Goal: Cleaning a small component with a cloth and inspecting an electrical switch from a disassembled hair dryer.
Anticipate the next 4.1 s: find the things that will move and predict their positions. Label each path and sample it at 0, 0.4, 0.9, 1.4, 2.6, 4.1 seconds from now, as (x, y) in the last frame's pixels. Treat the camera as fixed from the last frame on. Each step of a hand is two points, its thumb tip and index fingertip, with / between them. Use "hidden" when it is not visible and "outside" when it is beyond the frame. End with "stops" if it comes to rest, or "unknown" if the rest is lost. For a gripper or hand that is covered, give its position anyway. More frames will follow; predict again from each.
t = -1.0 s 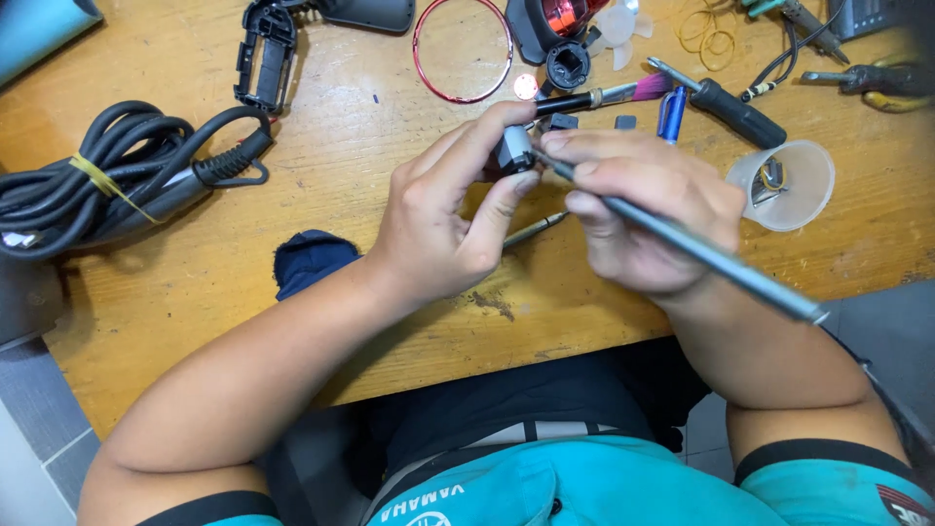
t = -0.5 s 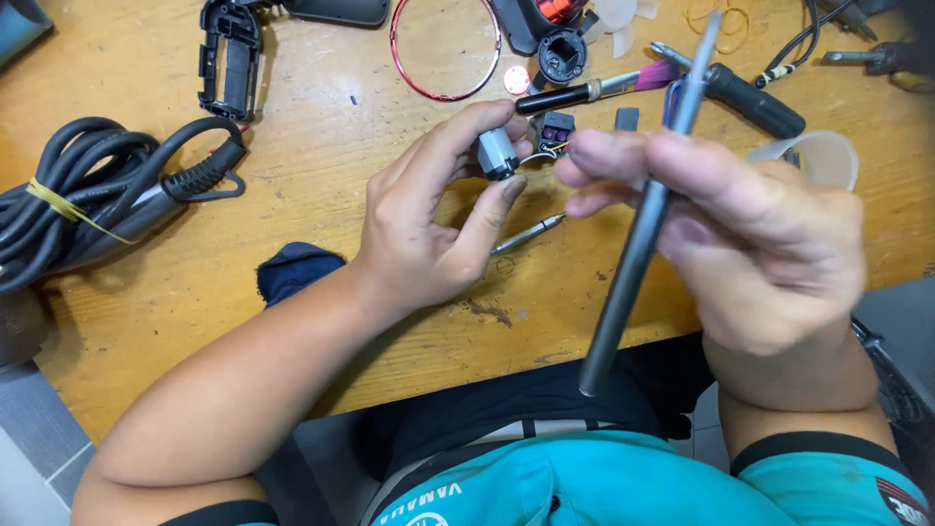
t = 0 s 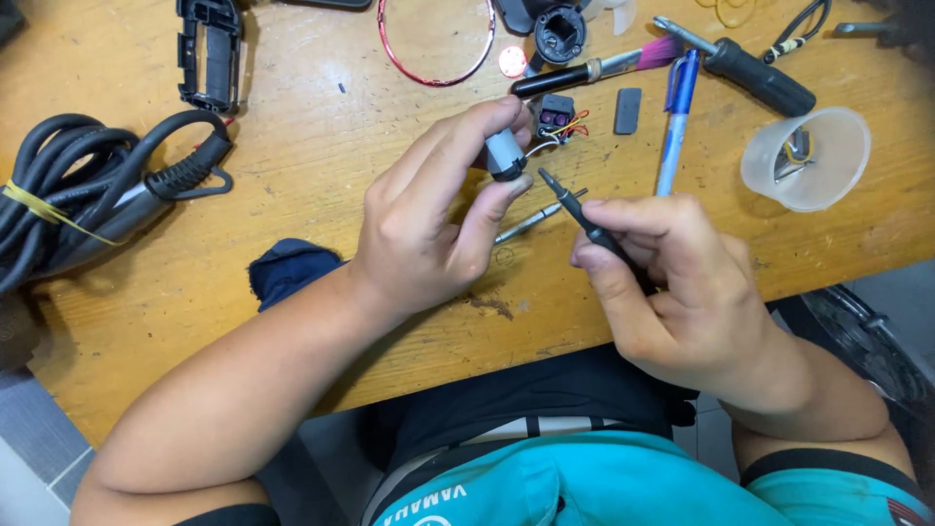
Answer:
small grey and black switch component: (504, 153) (511, 165) (512, 172) (511, 175) (501, 168) (526, 176)
slim dark grey precision screwdriver: (603, 243) (591, 244) (580, 244) (573, 243) (562, 231) (604, 228)
left hand: (522, 170)/(512, 108) (525, 181)/(517, 122) (510, 181)/(517, 126) (499, 175)/(515, 131) (498, 171)/(505, 119) (513, 176)/(538, 133)
right hand: (589, 259)/(598, 206) (581, 256)/(582, 208) (576, 257)/(575, 215) (564, 253)/(567, 217) (552, 234)/(554, 207) (597, 240)/(579, 215)

